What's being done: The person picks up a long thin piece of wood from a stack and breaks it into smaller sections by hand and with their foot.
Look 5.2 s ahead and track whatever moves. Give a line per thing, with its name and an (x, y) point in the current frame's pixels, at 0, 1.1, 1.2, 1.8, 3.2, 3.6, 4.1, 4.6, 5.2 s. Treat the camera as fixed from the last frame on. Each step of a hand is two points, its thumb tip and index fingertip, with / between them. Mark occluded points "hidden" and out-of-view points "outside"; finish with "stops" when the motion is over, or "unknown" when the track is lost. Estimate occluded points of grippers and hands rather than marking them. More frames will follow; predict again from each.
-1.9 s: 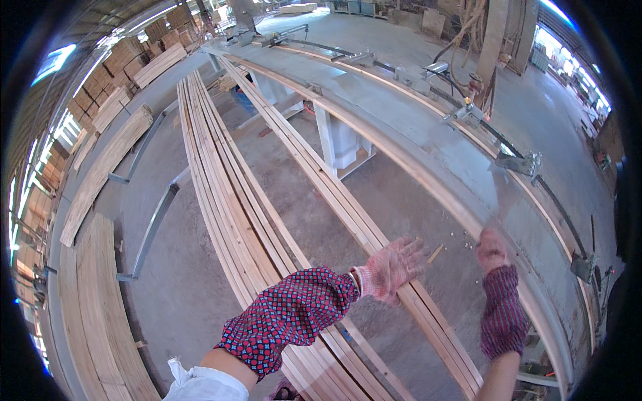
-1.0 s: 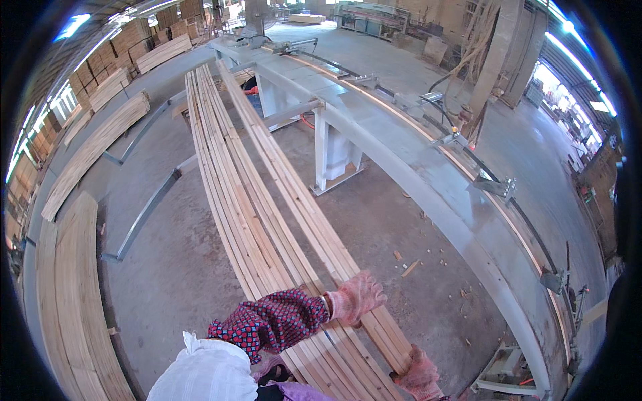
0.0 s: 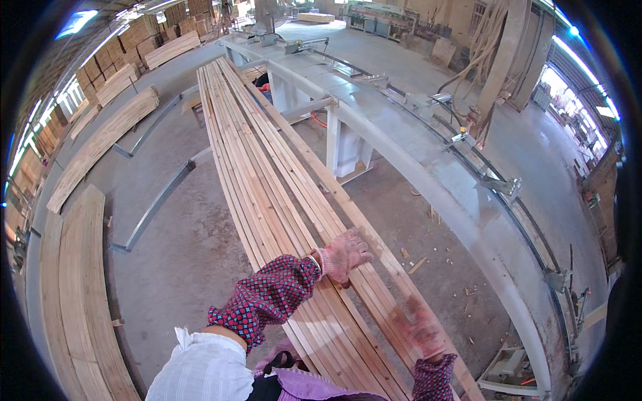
bundle of long wooden slats: (336, 246) (341, 244) (345, 244) (421, 342) (415, 328) (416, 312) (421, 313) (422, 321) (425, 336)
left hand: (347, 283)/(366, 259) (359, 298)/(386, 263) (356, 296)/(384, 263) (342, 273)/(377, 251) (349, 254)/(378, 238) (351, 254)/(383, 230) (353, 256)/(385, 235) (350, 254)/(382, 234) (345, 255)/(374, 242)
right hand: (394, 321)/(409, 298) (376, 304)/(374, 293) (376, 303)/(375, 293) (395, 324)/(414, 310) (358, 305)/(377, 302) (357, 312)/(373, 315) (360, 313)/(378, 311) (379, 299)/(399, 296) (410, 308)/(421, 312)

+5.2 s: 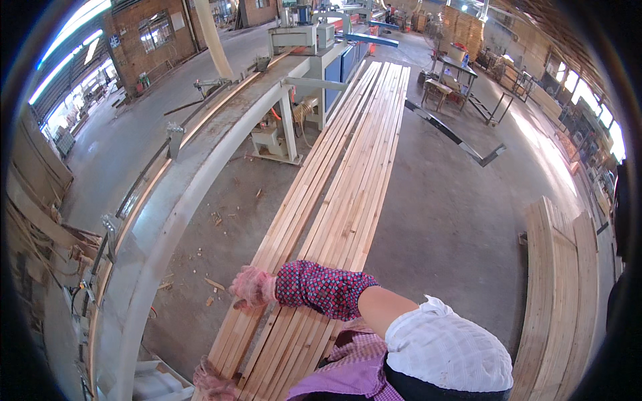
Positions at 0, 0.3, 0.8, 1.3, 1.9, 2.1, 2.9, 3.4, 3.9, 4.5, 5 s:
bundle of long wooden slats: (261, 273) (258, 282) (259, 281) (258, 280) (254, 294) (249, 307) (246, 304) (240, 313) (241, 314) (243, 316) (240, 322)
single pale wooden slat: (135, 208) (135, 208) (135, 208) (135, 208) (135, 208) (135, 208) (233, 277) (229, 290) (230, 291) (228, 295) (224, 300)
right hand: (241, 306)/(240, 291) (320, 236)/(332, 215) (368, 234)/(358, 243) (366, 239)/(355, 249) (262, 270)/(259, 243) (243, 306)/(234, 285) (221, 300)/(220, 288) (220, 312)/(229, 296) (225, 317)/(232, 301) (217, 324)/(228, 307) (215, 332)/(227, 314)

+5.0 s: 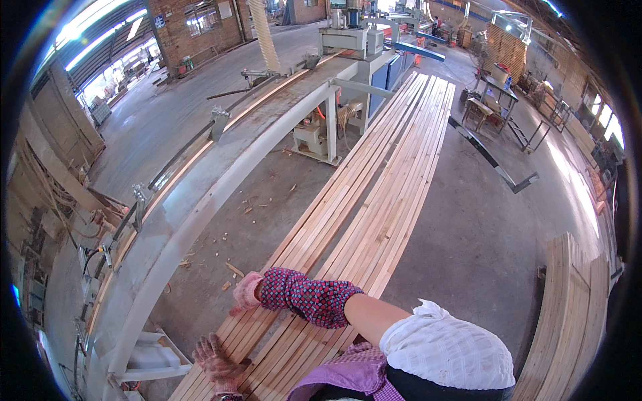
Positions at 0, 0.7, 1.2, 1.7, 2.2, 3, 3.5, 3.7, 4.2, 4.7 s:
bundle of long wooden slats: (261, 309) (263, 307) (265, 307) (265, 310) (260, 318) (255, 320) (255, 321) (255, 322) (255, 325) (256, 328)
right hand: (234, 314)/(249, 299) (246, 318)/(251, 298) (249, 316)/(255, 295) (251, 308)/(254, 294) (246, 306)/(258, 292) (242, 307)/(255, 292) stops

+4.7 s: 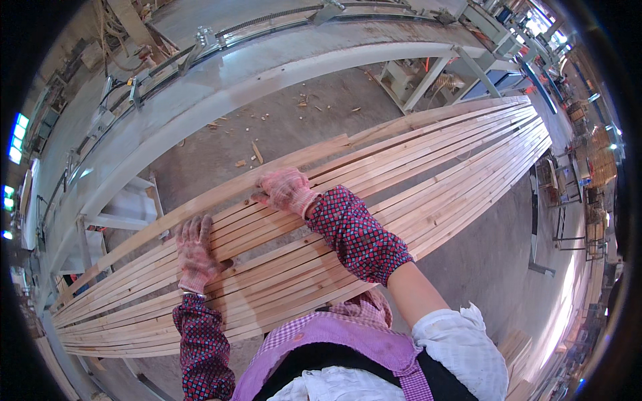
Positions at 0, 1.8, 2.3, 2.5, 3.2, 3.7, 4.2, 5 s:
bundle of long wooden slats: (253, 226) (290, 212) (280, 210) (282, 212) (412, 174) stops
long thin finger-jointed wood strip: (291, 162) (315, 167) (291, 162) (316, 165) (296, 162) (428, 253) (532, 318) hidden
left hand: (229, 263)/(210, 218) (222, 251)/(218, 213) (220, 260)/(210, 219) (228, 261)/(219, 216) (138, 238)/(127, 230) (117, 300)/(112, 287) (161, 385)/(149, 369) outside
right hand: (256, 199)/(265, 189) (292, 176)/(293, 171) (272, 172)/(274, 166) (298, 178)/(296, 172) (278, 162)/(277, 158) (369, 221)/(371, 212) (489, 287)/(494, 269) (543, 335)/(547, 326)

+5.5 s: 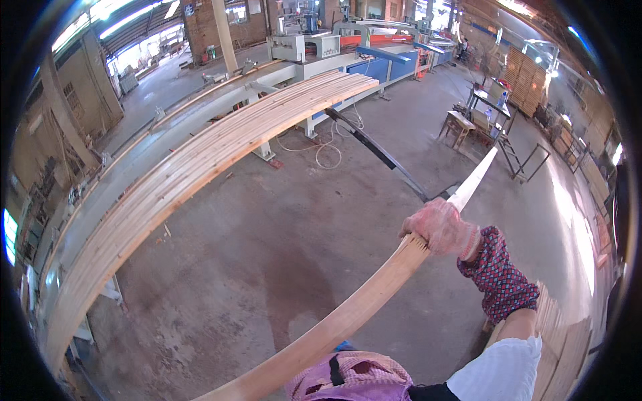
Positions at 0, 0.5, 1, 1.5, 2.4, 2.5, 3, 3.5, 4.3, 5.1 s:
long thin finger-jointed wood strip: (401, 263) (437, 314) (445, 305) (438, 317) (450, 321) (448, 323) (443, 312) (436, 307) (422, 309) (380, 300)
left hand: outside outside outside (396, 369)/(398, 364) (450, 323)/(444, 323) (449, 325)/(444, 326) (438, 316)/(435, 318) (436, 312)/(432, 308) (422, 313)/(417, 313) (371, 305)/(368, 304)
right hand: (418, 246)/(409, 234) (453, 293)/(450, 287) (455, 292)/(452, 287) (468, 261)/(466, 258) (468, 290)/(461, 286) (471, 283)/(464, 281) (485, 274)/(484, 273) (472, 274)/(466, 271) (467, 272)/(463, 269) (430, 280)/(429, 277)

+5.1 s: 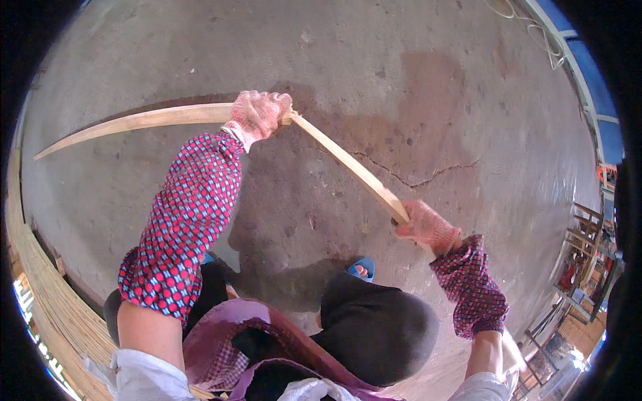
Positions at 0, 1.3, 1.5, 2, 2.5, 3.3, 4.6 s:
long thin finger-jointed wood strip: (293, 116) (376, 195) (369, 195) (409, 166) (355, 169) (343, 134) hidden
long broken-off wood strip section: hidden (162, 140) (162, 140) (162, 140) (162, 140) (162, 140) (145, 144)
left hand: (281, 111)/(279, 102) (240, 57)/(250, 61) (240, 59)/(250, 68) (427, 103)/(443, 97) (375, 122)/(363, 122) (325, 113)/(315, 104) (284, 127)/(279, 94)
right hand: (396, 234)/(403, 227) (414, 248)/(428, 230) (393, 235)/(414, 208) (389, 220)/(400, 207) (372, 273)/(363, 256) (362, 209)/(368, 192) (340, 179)/(338, 163)

